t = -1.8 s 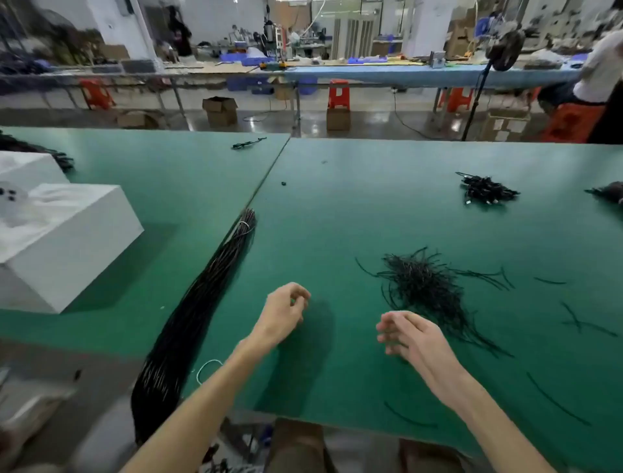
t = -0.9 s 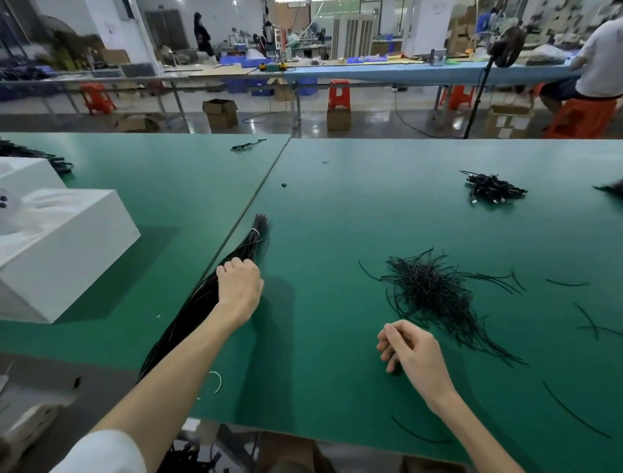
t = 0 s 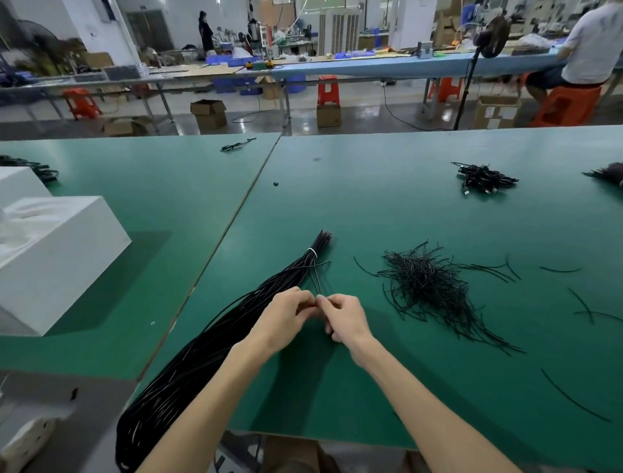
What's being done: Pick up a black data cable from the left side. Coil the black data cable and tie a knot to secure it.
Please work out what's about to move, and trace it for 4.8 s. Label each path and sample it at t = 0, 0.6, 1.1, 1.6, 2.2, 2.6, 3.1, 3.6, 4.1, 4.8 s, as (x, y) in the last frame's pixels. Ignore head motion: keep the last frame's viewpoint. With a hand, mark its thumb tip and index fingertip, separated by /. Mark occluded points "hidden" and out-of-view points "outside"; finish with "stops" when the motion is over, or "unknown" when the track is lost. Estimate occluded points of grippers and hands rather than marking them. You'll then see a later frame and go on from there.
black data cable: (317, 300) (321, 313) (332, 320) (356, 281) (382, 294) (356, 305) (390, 299) (410, 296) (386, 303) (372, 308)
left hand: (315, 307)/(315, 311) (308, 284)/(289, 259) (269, 276)/(263, 249) (339, 284)/(341, 305) (394, 274)/(405, 287) (347, 277)/(361, 274) (370, 290)/(376, 285) (349, 331)/(353, 325) (350, 292)/(365, 311) (336, 278)/(355, 280)
right hand: (321, 298)/(316, 310) (322, 313)/(325, 320) (342, 308)/(341, 316) (408, 256)/(402, 259) (377, 281)/(368, 287) (353, 314)/(353, 306) (391, 302)/(384, 298) (408, 295)/(406, 290) (391, 296)/(413, 274) (371, 303)/(372, 308)

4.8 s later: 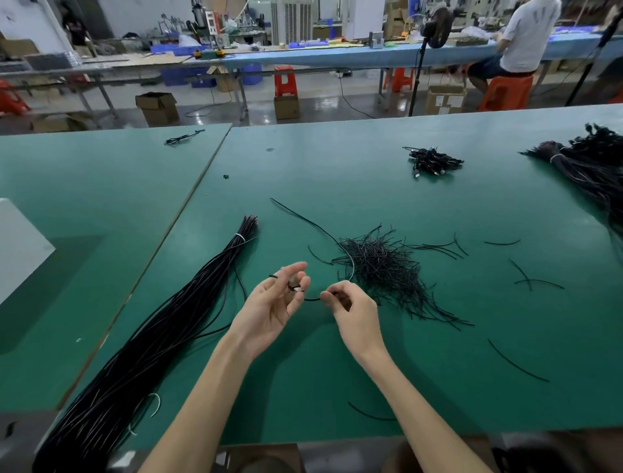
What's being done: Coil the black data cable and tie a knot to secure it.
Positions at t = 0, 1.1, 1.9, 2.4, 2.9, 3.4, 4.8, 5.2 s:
black data cable: (324, 297) (306, 301) (320, 284) (299, 292) (313, 299) (304, 273) (300, 279) (285, 282)
left hand: (284, 270)/(304, 270) (232, 264)/(243, 276) (313, 282)/(325, 276) (285, 268)/(306, 271) (305, 298)/(298, 323) (302, 278)/(305, 287) (298, 285)/(302, 293) (268, 269)/(289, 267)
right hand: (323, 292)/(325, 297) (328, 295)/(327, 301) (330, 286)/(326, 300) (306, 300)/(303, 309) (319, 307)/(303, 300) (329, 307)/(316, 272) (326, 296)/(319, 278) (311, 307)/(298, 284)

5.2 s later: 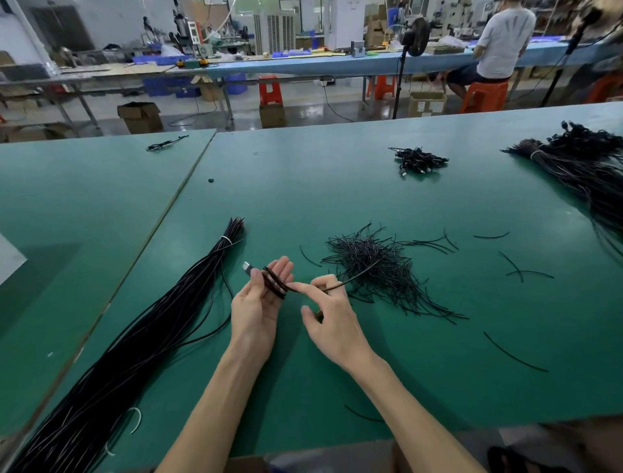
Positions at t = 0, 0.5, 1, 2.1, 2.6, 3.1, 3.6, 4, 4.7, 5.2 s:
black data cable: (275, 283) (272, 284) (295, 292) (307, 300) (297, 292) (301, 293) (299, 295) (294, 297) (296, 297) (304, 299)
left hand: (257, 270)/(279, 267) (254, 268)/(260, 284) (285, 274)/(290, 300) (304, 290)/(314, 301) (296, 286)/(304, 295) (299, 292)/(301, 292) (297, 294)/(293, 284) (294, 293)/(299, 289) (302, 300)/(301, 296) (302, 302)/(305, 309)
right hand: (303, 307)/(289, 284) (301, 301)/(300, 282) (304, 293)/(300, 289) (315, 290)/(310, 296) (291, 306)/(304, 274) (296, 306)/(296, 282) (296, 309)/(297, 280) (299, 303)/(296, 283) (311, 303)/(301, 298) (327, 316)/(311, 278)

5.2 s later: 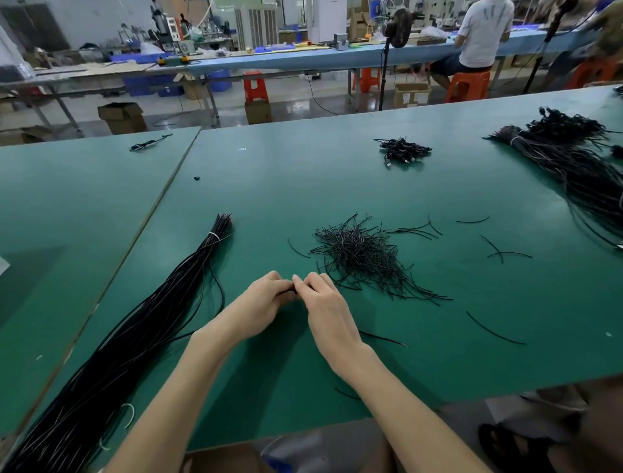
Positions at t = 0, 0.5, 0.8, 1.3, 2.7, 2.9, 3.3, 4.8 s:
black data cable: (293, 290) (287, 294) (294, 293) (302, 290) (309, 288) (308, 288) (307, 287) (302, 290)
left hand: (291, 292)/(295, 299) (284, 294)/(294, 299) (281, 299)/(290, 296) (285, 300)/(293, 302) (298, 292)/(289, 309) (297, 292)/(289, 310) (296, 291)/(289, 309) (292, 282)/(284, 306)
right hand: (316, 304)/(298, 269) (302, 295)/(287, 268) (303, 297)/(293, 279) (306, 295)/(304, 286) (345, 248)/(354, 240) (352, 254)/(360, 250) (363, 248)/(367, 251) (299, 303)/(293, 261)

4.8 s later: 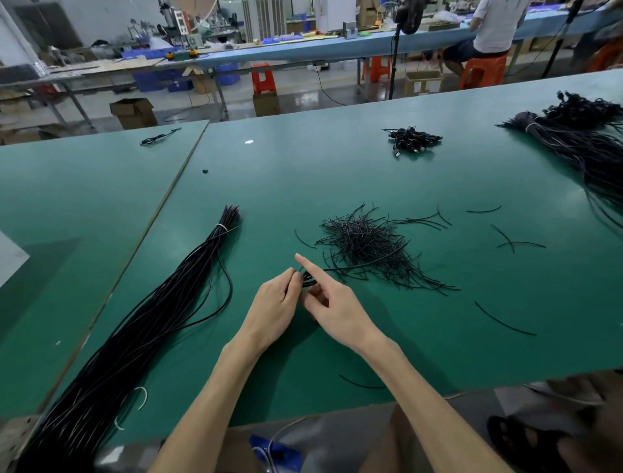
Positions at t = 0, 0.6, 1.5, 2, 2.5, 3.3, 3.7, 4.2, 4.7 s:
left hand: (297, 272)/(290, 295) (298, 275)/(286, 295) (304, 277)/(304, 295) (308, 283)/(305, 284) (307, 288)/(312, 268) (304, 290)/(304, 267) (301, 294)/(309, 261) (299, 287)/(301, 275) (299, 285)/(304, 270)
right hand: (304, 292)/(299, 251) (291, 293)/(305, 250) (307, 290)/(307, 285) (307, 286)/(309, 285) (315, 283)/(311, 283) (313, 287)/(309, 290) (312, 287)/(307, 289) (309, 289)/(305, 288) (308, 285)/(301, 280)

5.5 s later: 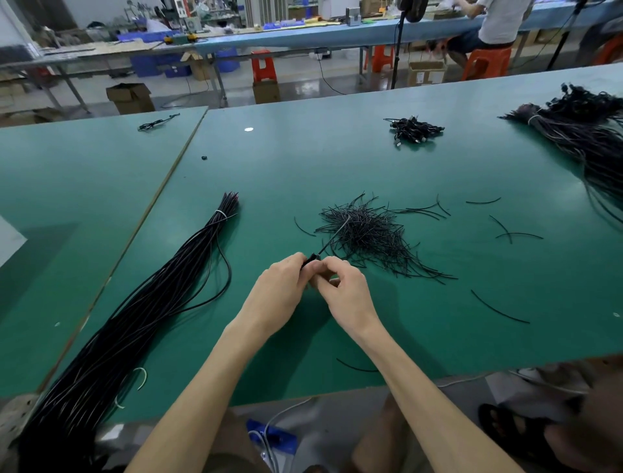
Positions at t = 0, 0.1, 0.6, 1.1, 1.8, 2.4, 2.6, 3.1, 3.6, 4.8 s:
black data cable: (311, 261) (307, 262) (310, 264) (302, 276) (293, 289) (302, 277) (303, 278) (293, 284) (299, 279) (307, 274)
left hand: (313, 259)/(302, 279) (303, 254)/(300, 283) (304, 260)/(311, 272) (296, 291)/(311, 260) (300, 261)/(278, 291) (285, 287)/(313, 259) (289, 282)/(308, 267) (299, 270)/(289, 287) (290, 272)/(301, 261) (312, 278)/(299, 283)
right hand: (310, 275)/(310, 282) (306, 276)/(309, 285) (309, 272)/(314, 283) (311, 272)/(317, 283) (304, 282)/(308, 292) (309, 275)/(314, 287) (309, 280)/(312, 287) (301, 283)/(316, 290) stops

